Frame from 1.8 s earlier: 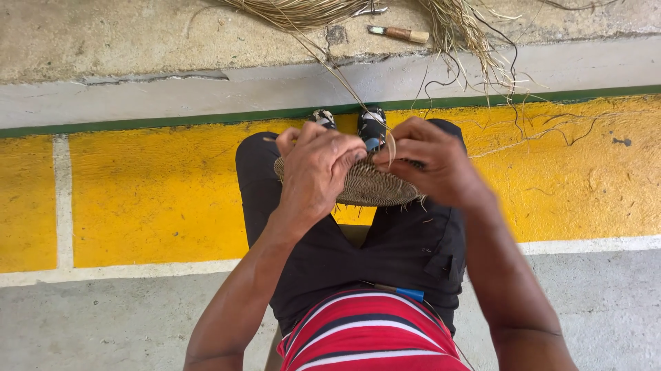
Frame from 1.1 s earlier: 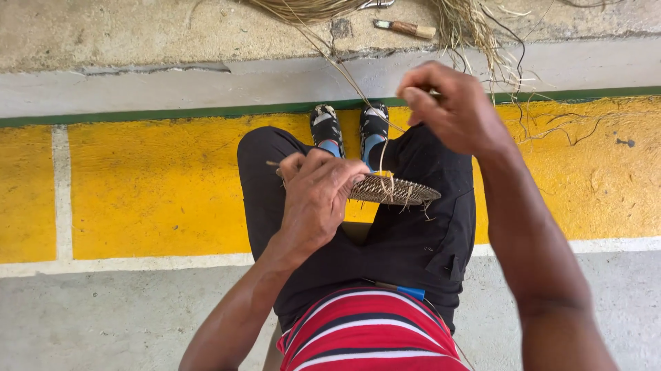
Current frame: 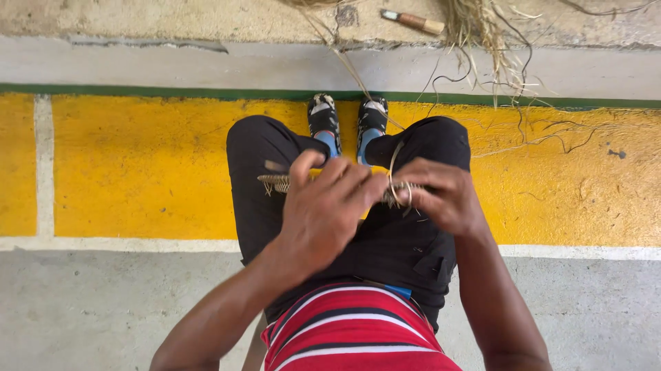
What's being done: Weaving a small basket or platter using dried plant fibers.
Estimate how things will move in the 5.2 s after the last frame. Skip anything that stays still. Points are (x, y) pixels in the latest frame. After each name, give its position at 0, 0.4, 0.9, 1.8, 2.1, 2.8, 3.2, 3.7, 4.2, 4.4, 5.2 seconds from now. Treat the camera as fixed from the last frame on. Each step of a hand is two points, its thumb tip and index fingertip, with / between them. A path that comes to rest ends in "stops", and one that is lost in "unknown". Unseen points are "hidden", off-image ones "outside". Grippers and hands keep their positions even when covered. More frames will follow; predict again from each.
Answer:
oval woven fiber platter: (346, 185) (356, 155) (358, 154) (358, 156) (357, 158) (352, 161) (356, 165) (367, 161) (368, 158) (369, 156) (359, 159)
pale weaving fiber strand: (393, 170) (406, 117) (418, 81) (423, 126) (425, 126) (416, 125) (407, 137) (388, 108) (385, 100) (383, 99) (412, 112)
left hand: (362, 190)/(381, 174) (388, 120)/(385, 116) (389, 123)/(389, 124) (381, 126)/(401, 116) (380, 125)/(401, 117) (376, 124)/(397, 113) (375, 134)/(398, 124) (380, 136)/(402, 125) (387, 123)/(385, 120) (382, 119)/(388, 113) (374, 123)/(393, 113)
right hand: (403, 194)/(397, 182) (401, 101)/(395, 116) (439, 31)/(444, 57) (406, 143)/(416, 141) (407, 140)/(417, 137) (393, 133)/(401, 128) (411, 149)/(406, 139) (402, 78)/(394, 79) (389, 45)/(404, 71) (392, 43)/(402, 67) (400, 131)/(410, 122)

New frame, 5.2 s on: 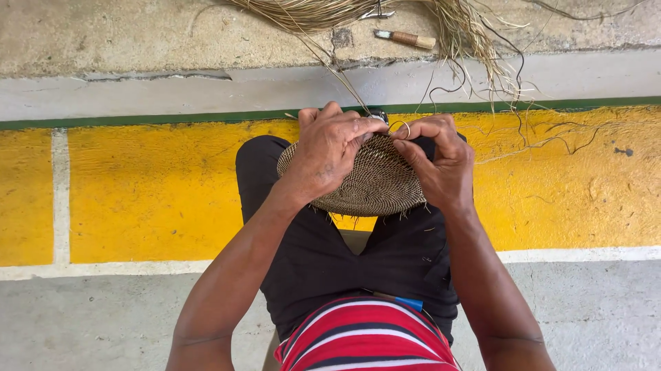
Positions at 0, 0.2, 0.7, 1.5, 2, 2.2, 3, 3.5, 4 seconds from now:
oval woven fiber platter: (357, 173) (358, 174) (357, 173) (373, 174) (374, 169) (372, 172) (366, 171) stops
pale weaving fiber strand: (405, 127) (407, 127) (403, 133) (381, 155) (375, 127) (371, 125) (391, 138) (391, 138) hidden
left hand: (370, 138)/(387, 128) (369, 139)/(387, 129) (370, 139)/(388, 128) (359, 152)/(389, 141) (372, 136)/(373, 129) (372, 139)/(372, 134) (363, 138)/(383, 128) (366, 145)/(386, 131) (370, 148)/(386, 130)
right hand: (395, 145)/(404, 136) (395, 144)/(404, 136) (388, 144)/(395, 138) (386, 142)/(376, 135) (381, 112)/(372, 114) (369, 92)/(386, 107) (400, 149)/(403, 137) (399, 147)/(404, 139) (382, 155)/(389, 142)

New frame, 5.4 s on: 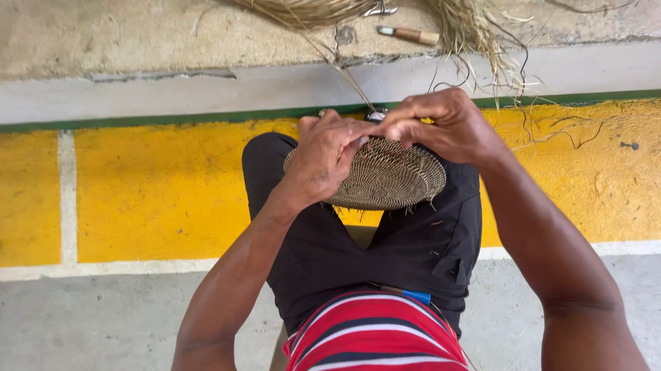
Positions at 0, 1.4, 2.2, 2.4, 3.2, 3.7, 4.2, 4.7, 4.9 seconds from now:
oval woven fiber platter: (365, 172) (360, 177) (361, 180) (363, 178) (359, 174) (358, 174) (357, 172) (350, 164) (348, 162)
blue-handled awl: (406, 294) (406, 294) (406, 294) (406, 294) (406, 294) (406, 294) (406, 294) (392, 275) (392, 269)
pale weaving fiber strand: hidden (376, 151) (381, 142) (374, 145) (400, 147) (393, 148) (387, 149) (386, 139) (386, 135)
left hand: (364, 141)/(377, 129) (372, 145)/(374, 115) (366, 158)/(363, 154) (363, 149)/(367, 145) (381, 145)/(389, 138) (380, 150)/(399, 137) (373, 142)/(380, 137) unknown
right hand: (390, 129)/(387, 132) (380, 155)/(392, 152) (390, 120)/(384, 123) (382, 143)/(378, 145) (408, 159)/(404, 148) (404, 158)/(411, 150) (435, 215)/(440, 206) (395, 281)/(391, 269) (399, 273)/(396, 254)

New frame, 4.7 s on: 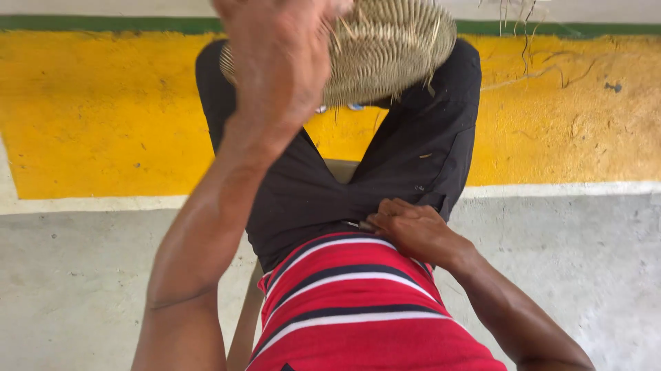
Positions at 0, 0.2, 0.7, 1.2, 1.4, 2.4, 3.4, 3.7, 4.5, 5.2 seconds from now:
oval woven fiber platter: (337, 100) (335, 96) (354, 105) (352, 108) (351, 109) (352, 108) (351, 109) (350, 107) (350, 89) (335, 123)
blue-handled awl: (372, 227) (374, 221) (404, 136) (399, 136) (401, 138) (395, 138) (388, 138) (385, 136) (383, 223) (382, 238)
pale weaving fiber strand: (383, 69) (384, 63) (396, 91) (398, 103) (396, 101) (401, 102) (405, 99) (405, 96) (414, 68) (395, 144)
right hand: (375, 233)/(371, 221) (380, 226)/(378, 206) (400, 140)/(397, 114) (401, 141)/(388, 119) (403, 143)/(387, 116) (394, 145)/(383, 116) (386, 147)/(376, 115) (385, 140)/(378, 113) (393, 228)/(390, 219) (376, 142)/(389, 131)

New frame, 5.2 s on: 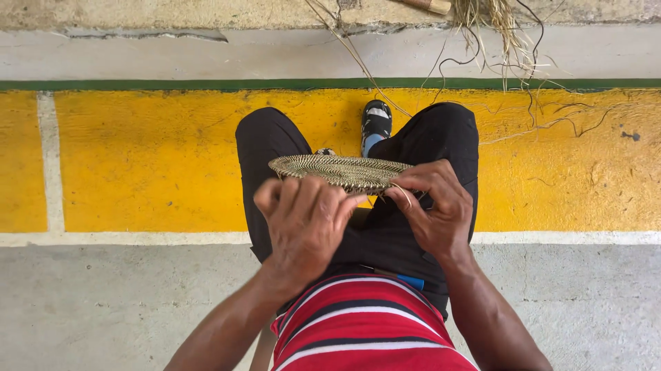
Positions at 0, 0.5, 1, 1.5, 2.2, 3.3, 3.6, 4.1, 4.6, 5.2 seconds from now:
oval woven fiber platter: (346, 173) (352, 165) (348, 153) (346, 156) (347, 154) (351, 159) (353, 156) stops
pale weaving fiber strand: (403, 193) (405, 156) (384, 117) (402, 119) hidden (393, 121) (384, 129) (380, 127) hidden hidden
left hand: (363, 201)/(340, 193) (366, 163)/(372, 147) (367, 124)/(366, 119) (387, 129)/(387, 120) (375, 134)/(402, 122) (380, 137)/(400, 128) (380, 131)/(380, 126) (379, 127)/(377, 119) (371, 122)/(379, 111) (372, 123)/(380, 112)
right hand: (385, 191)/(397, 181) (394, 162)/(399, 155) (398, 118)/(392, 110) (405, 107)/(405, 122) (406, 149)/(408, 135) (399, 115)/(391, 107) (397, 120)/(388, 125) (391, 120)/(392, 121) (390, 134)/(388, 121) (389, 132)/(388, 119)

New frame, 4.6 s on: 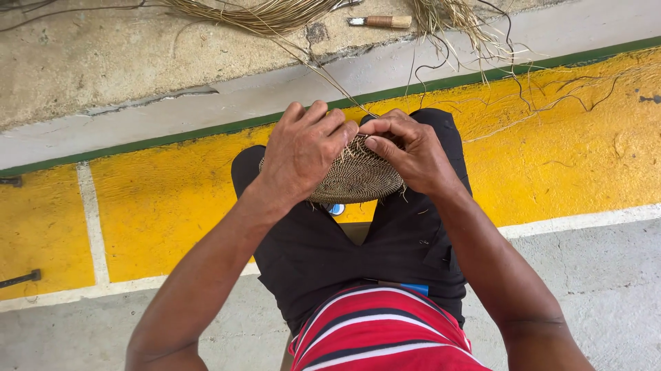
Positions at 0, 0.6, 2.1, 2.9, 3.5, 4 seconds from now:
oval woven fiber platter: (339, 168) (337, 167) (333, 165) (323, 165) (322, 162) (318, 153)
blue-handled awl: (405, 286) (405, 286) (403, 196) (374, 167) (376, 213) (378, 251)
left hand: (345, 137)/(352, 126) (348, 137)/(353, 126) (355, 125)/(353, 121) (354, 136)/(352, 129) (360, 132)/(351, 127) (360, 132)/(349, 124)
right hand: (367, 144)/(363, 132) (366, 143)/(363, 131) (396, 212)/(384, 182) (380, 167)/(373, 141) (409, 279)/(412, 274) (378, 28)/(382, 29)

